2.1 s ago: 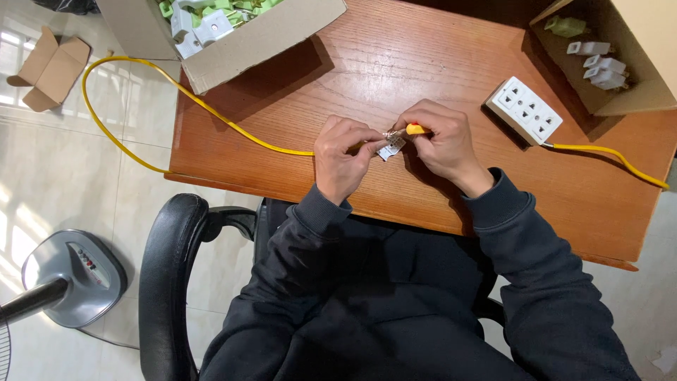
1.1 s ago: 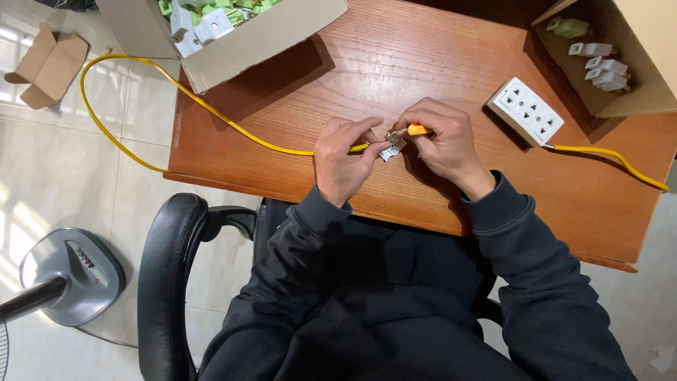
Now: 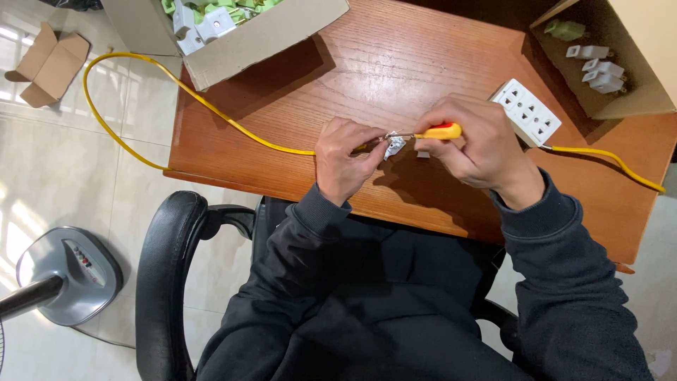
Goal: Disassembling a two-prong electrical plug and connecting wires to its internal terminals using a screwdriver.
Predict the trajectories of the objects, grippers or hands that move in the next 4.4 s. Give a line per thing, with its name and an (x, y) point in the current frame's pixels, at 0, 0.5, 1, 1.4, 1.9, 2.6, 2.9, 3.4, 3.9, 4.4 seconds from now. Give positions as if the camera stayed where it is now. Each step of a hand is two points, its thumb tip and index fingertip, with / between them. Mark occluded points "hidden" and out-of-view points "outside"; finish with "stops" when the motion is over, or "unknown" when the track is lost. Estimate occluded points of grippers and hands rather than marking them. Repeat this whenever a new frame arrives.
red and yellow screwdriver: (429, 133) (410, 135) (399, 136) (391, 137) (392, 136) (392, 134) (393, 133) (390, 136) (388, 139) (386, 142)
white two-prong plug body: (394, 146) (391, 146) (393, 147) (387, 153) (389, 154) (388, 151) (387, 149) (383, 146) (385, 148) (379, 144)
right hand: (415, 144)/(414, 133) (397, 140)/(400, 129) (404, 129)/(410, 128) (372, 144)/(423, 132) (375, 142)/(405, 138) (381, 140)/(390, 128) (383, 139)/(416, 123) (378, 145)/(406, 133) (379, 141)/(409, 140) (383, 142)/(410, 138)

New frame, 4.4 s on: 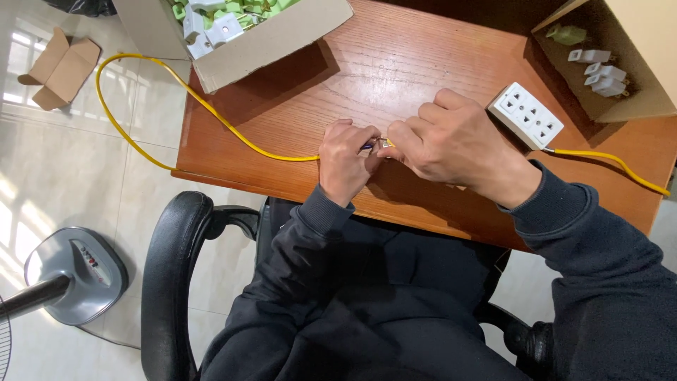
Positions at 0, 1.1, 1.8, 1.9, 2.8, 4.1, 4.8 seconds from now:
red and yellow screwdriver: (389, 143) (395, 140) (393, 139) (392, 141) (413, 89) stops
left hand: (384, 142)/(380, 136) (387, 141)/(374, 135) (372, 139)/(374, 134) (372, 140)/(373, 135) (376, 132)/(374, 115) (385, 145)/(386, 145) (385, 146)/(384, 146)
right hand: (386, 143)/(413, 140) (391, 140)/(422, 138) (389, 144)/(417, 142) (388, 146)/(416, 145) (412, 104)/(417, 104) (397, 129)/(400, 130) (402, 132)/(404, 140)

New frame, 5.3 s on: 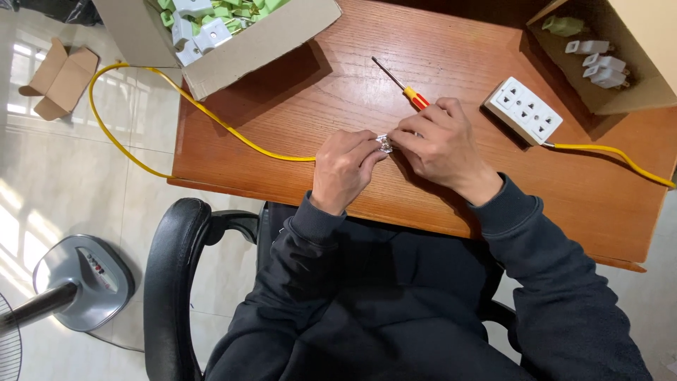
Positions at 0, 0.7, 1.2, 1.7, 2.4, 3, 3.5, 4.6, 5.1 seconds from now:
white plug cover: (423, 148) (423, 148) (423, 148) (423, 148) (423, 148) (423, 148) (425, 150) (381, 149) (377, 151)
left hand: (386, 150)/(380, 145) (385, 150)/(380, 147) (386, 151)/(380, 145) (388, 152)/(383, 150) (384, 149)/(384, 148) (382, 155)/(385, 157) (379, 158)/(385, 146) (371, 162)/(380, 131) (367, 162)/(378, 136)
right hand: (393, 133)/(397, 136) (398, 139)/(400, 151) (401, 143)/(397, 151) (392, 150)/(402, 156) (400, 143)/(396, 152) (427, 130)/(419, 137) (434, 150)/(422, 138) (393, 151)/(404, 143) (386, 158)/(395, 142)

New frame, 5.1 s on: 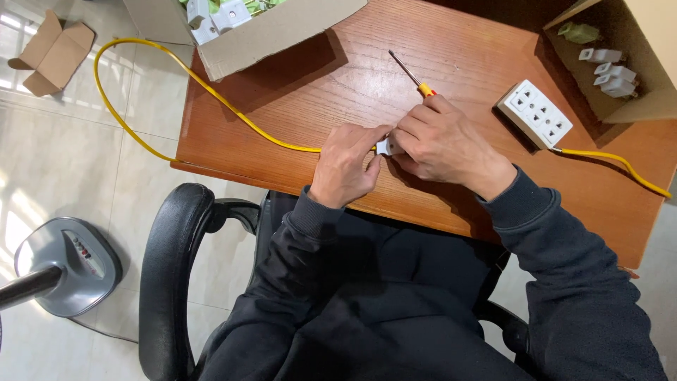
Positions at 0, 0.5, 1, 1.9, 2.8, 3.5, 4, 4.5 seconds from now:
white two-prong plug body: (386, 149) (389, 148) (392, 150) (393, 139) (385, 126) (403, 135) stops
white plug cover: (387, 146) (389, 146) (392, 147) (393, 137) (385, 126) (403, 135) stops
yellow electrical cable: (239, 114) (238, 114) (241, 115) (242, 115) (237, 114) (252, 113) stops
left hand: (376, 156)/(390, 130) (385, 154)/(387, 142) (389, 158)/(387, 144) (400, 146)/(392, 133) (383, 136)/(384, 125) (405, 147)/(401, 134) (400, 138)/(398, 129) (402, 142)/(399, 125)
right hand: (395, 154)/(406, 137) (395, 152)/(399, 142) (394, 162)/(399, 141) (399, 145)/(396, 128) (427, 129)/(426, 122) (414, 145)/(420, 137) (415, 139)/(425, 139) (403, 130)/(401, 135)

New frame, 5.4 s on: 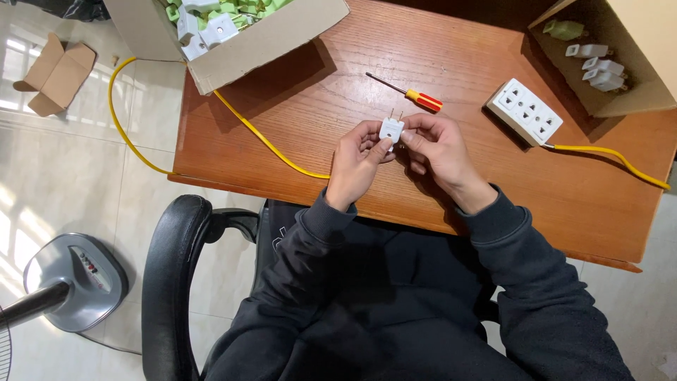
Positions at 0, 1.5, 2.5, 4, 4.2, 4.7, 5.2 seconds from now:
red and yellow screwdriver: (409, 94) (431, 147) (428, 150) (429, 144) (430, 144) (426, 144) (434, 143)
left hand: (390, 137)/(391, 126) (398, 152)/(393, 140) stops
right hand: (401, 131)/(397, 128) (449, 155)/(447, 150) (433, 156)/(422, 151) (408, 160)/(444, 134) (422, 155)/(461, 142) (419, 155)/(452, 141) (428, 149)/(436, 129)

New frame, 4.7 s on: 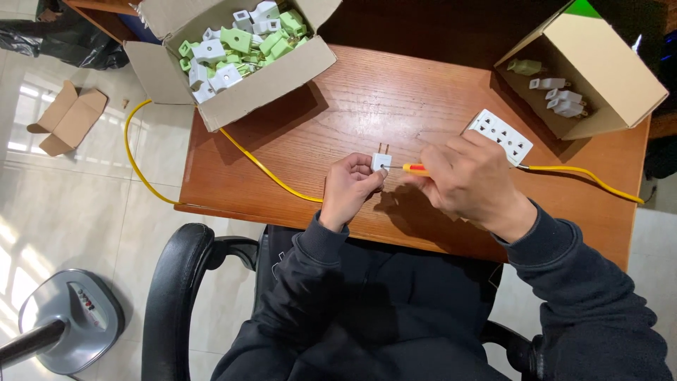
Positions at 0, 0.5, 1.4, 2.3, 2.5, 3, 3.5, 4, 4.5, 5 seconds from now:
red and yellow screwdriver: (409, 167) (417, 167) (412, 164) (410, 168) (410, 169) (414, 167) (415, 163) (412, 167) (412, 169) (441, 124)
white two-prong plug body: (381, 162) (383, 163) (383, 163) (382, 162) (383, 163) (384, 163) (382, 161) (382, 162) (384, 163) (371, 151)
white plug cover: (381, 162) (383, 163) (383, 163) (382, 162) (383, 163) (384, 163) (382, 161) (382, 162) (384, 163) (371, 151)
left hand: (386, 175)/(381, 166) (387, 177)/(381, 168) (387, 177)/(382, 168) (386, 176)/(382, 167) (388, 177)/(382, 168) (388, 178)/(382, 169) (386, 176)/(380, 167) (385, 174)/(380, 165) (384, 172)/(377, 166) (370, 161)/(365, 151)
right hand: (403, 177)/(432, 164) (412, 172)/(417, 154) (400, 177)/(432, 158) (405, 177)/(430, 165) (409, 174)/(427, 162) (406, 173)/(426, 163) (409, 173)/(434, 159) (408, 177)/(433, 169) (405, 179)/(434, 173) (437, 133)/(444, 128)

